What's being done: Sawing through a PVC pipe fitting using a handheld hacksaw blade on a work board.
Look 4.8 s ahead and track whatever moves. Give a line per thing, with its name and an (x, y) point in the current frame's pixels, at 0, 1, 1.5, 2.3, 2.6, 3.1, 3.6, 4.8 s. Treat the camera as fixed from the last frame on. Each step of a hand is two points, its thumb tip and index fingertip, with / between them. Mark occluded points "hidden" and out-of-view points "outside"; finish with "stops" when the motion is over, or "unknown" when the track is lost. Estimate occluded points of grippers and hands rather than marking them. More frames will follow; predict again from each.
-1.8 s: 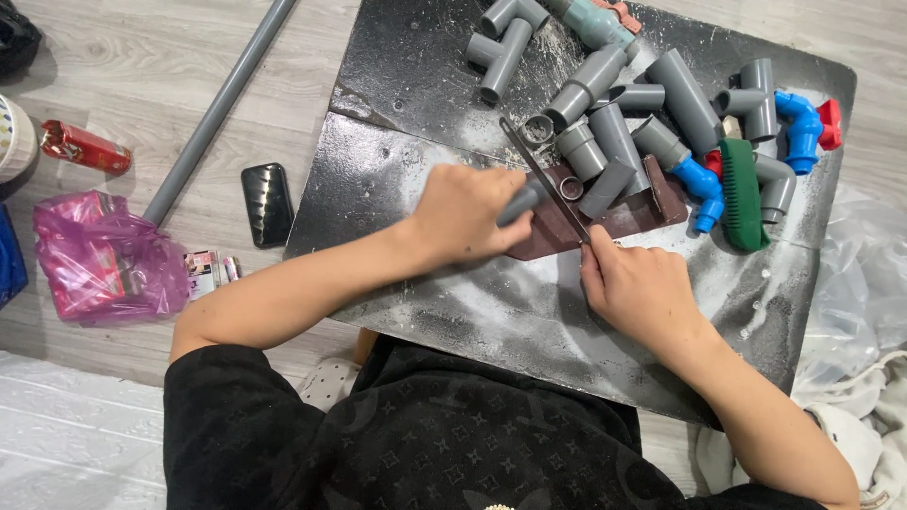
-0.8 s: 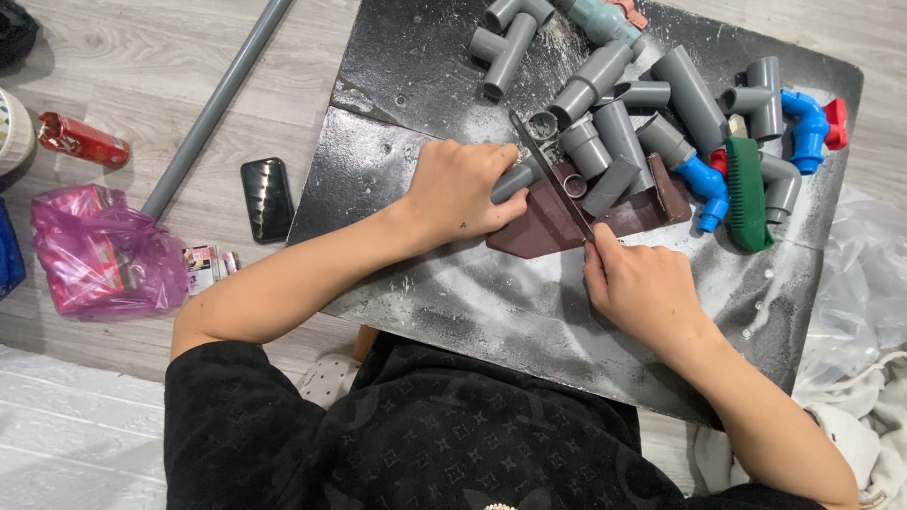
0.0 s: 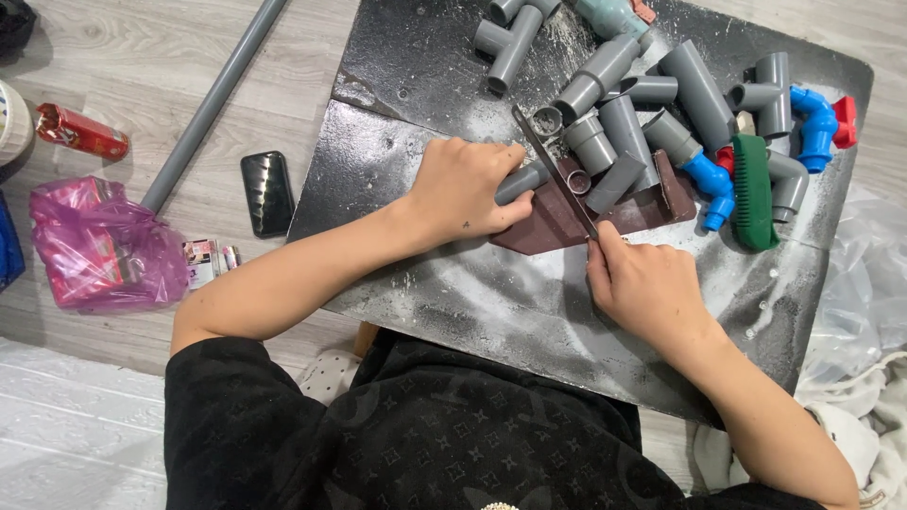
short grey PVC pipe piece: (517, 183) (520, 185) (529, 205) (511, 178) (521, 191) (511, 178) (512, 179) (516, 187)
left hand: (534, 192)/(502, 177) (537, 195)/(511, 179) (544, 213)/(522, 193) (530, 192)/(503, 175) (532, 206)/(509, 189) (530, 192)/(503, 176) stops

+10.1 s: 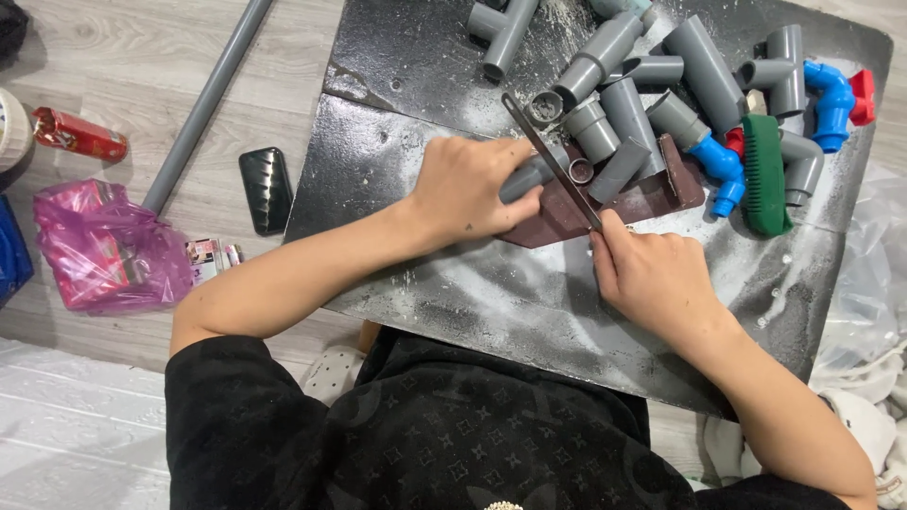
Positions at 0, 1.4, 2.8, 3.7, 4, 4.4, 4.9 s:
short grey PVC pipe piece: (526, 177) (537, 203) (534, 190) (518, 167) (533, 194) (531, 186) (525, 181)
left hand: (544, 189)/(514, 173) (548, 212)/(528, 187) (544, 202)/(521, 180) (536, 184)/(513, 167) (546, 203)/(523, 186) (546, 195)/(520, 176) (541, 194)/(517, 176)

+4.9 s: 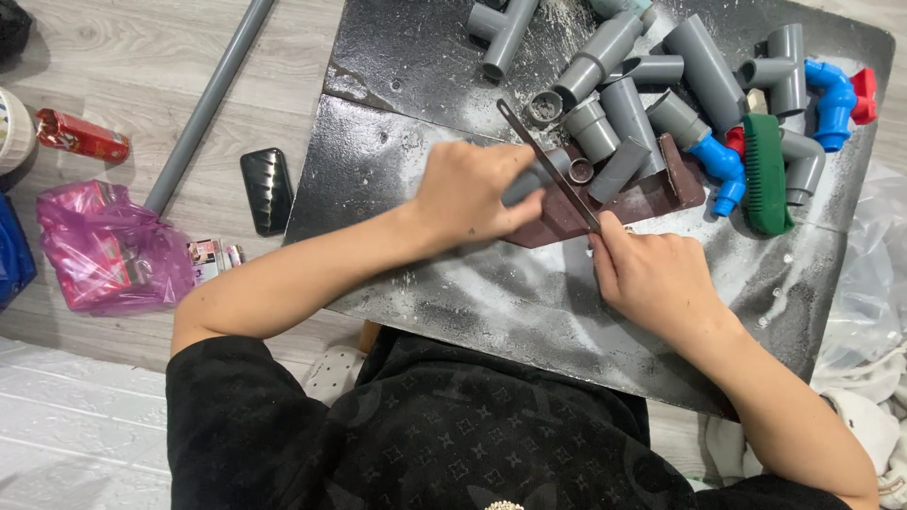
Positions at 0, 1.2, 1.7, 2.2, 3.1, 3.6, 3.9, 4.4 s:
short grey PVC pipe piece: (527, 181) (523, 177) (520, 173) (520, 169) (528, 177) (537, 181) (540, 179) (526, 148)
hacksaw blade: (548, 166) (547, 167) (547, 166) (548, 166) (549, 167) (552, 163) (552, 164) (576, 144)
left hand: (542, 195)/(519, 177) (538, 186)/(511, 169) (536, 182)/(505, 168) (537, 183)/(507, 168) (537, 185)/(511, 172) (543, 186)/(516, 177) (543, 188)/(516, 180) (533, 152)/(513, 131)
right hand: (600, 240)/(612, 247) (600, 240)/(612, 246) (599, 241)/(612, 245) (599, 239)/(611, 246) (602, 237)/(612, 249) (606, 235)/(613, 247) (606, 235)/(615, 246) (616, 222)/(627, 239)

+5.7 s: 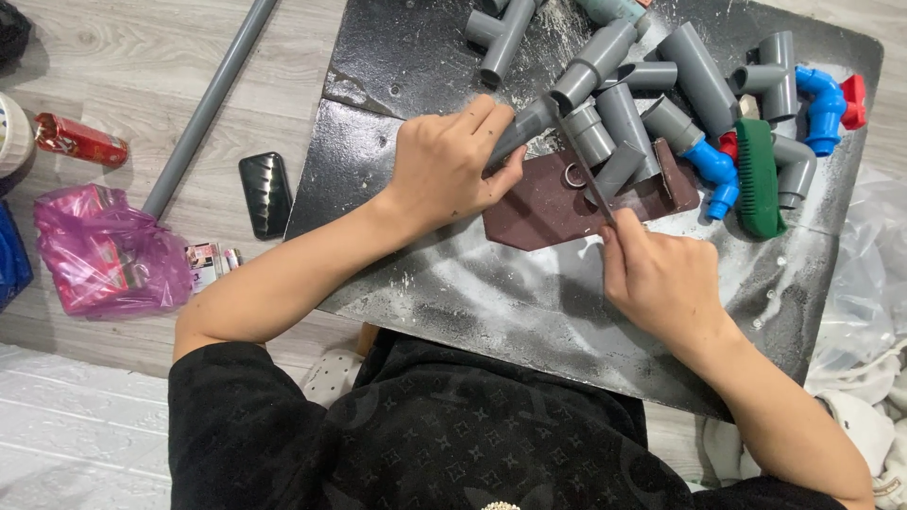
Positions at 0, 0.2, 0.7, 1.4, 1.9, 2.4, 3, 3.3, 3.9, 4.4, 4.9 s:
short grey PVC pipe piece: (514, 135) (511, 133) (511, 130) (524, 171) (515, 168) (513, 164) (516, 180) (497, 123) (510, 154) (520, 169) (512, 167)
hacksaw blade: (581, 160) (575, 160) (570, 160) (561, 162) (555, 159) (559, 162) (557, 167) (654, 108) (563, 157) (560, 155) (566, 162)
left hand: (514, 135)/(500, 115) (511, 135)/(497, 117) (511, 134)/(498, 113) (532, 173)/(509, 157) (525, 169)/(504, 151) (524, 165)/(503, 145) (517, 169)/(511, 153) (503, 128)/(480, 114) (524, 161)/(500, 142) (530, 181)/(511, 159) (526, 172)/(504, 155)
right hand: (616, 224)/(625, 228) (613, 227)/(625, 226) (612, 227)/(621, 230) (608, 232)/(611, 245) (602, 235)/(608, 244) (599, 237)/(604, 246) (597, 237)/(608, 233) (655, 211)/(642, 204) (607, 224)/(620, 241) (605, 237)/(602, 241) (608, 237)/(602, 240)

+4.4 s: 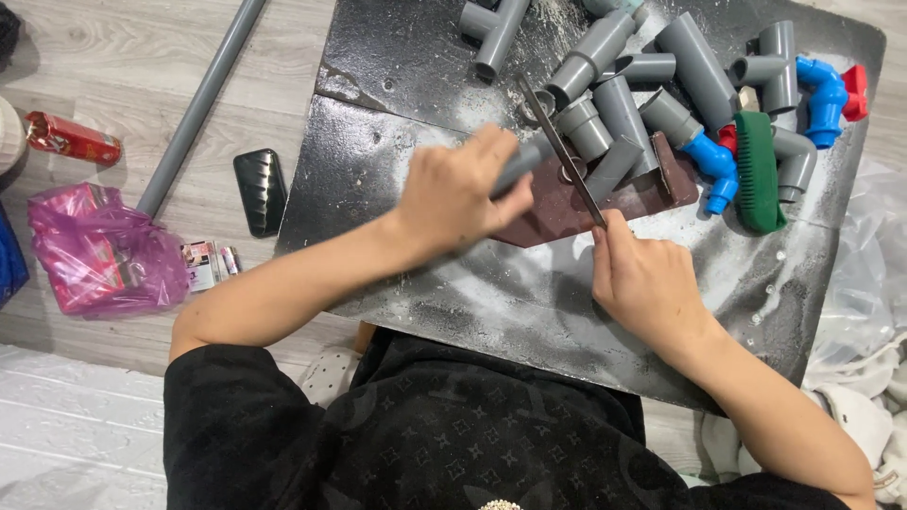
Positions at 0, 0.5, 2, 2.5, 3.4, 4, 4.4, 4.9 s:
short grey PVC pipe piece: (519, 163) (511, 161) (512, 158) (512, 151) (522, 173) (501, 140) (497, 145) (523, 179)
left hand: (529, 175)/(509, 153) (525, 167)/(502, 149) (526, 160)/(505, 141) (523, 157)/(505, 137) (530, 172)/(511, 154) (514, 145)/(494, 130) (514, 151)/(494, 137) (532, 183)/(514, 165)

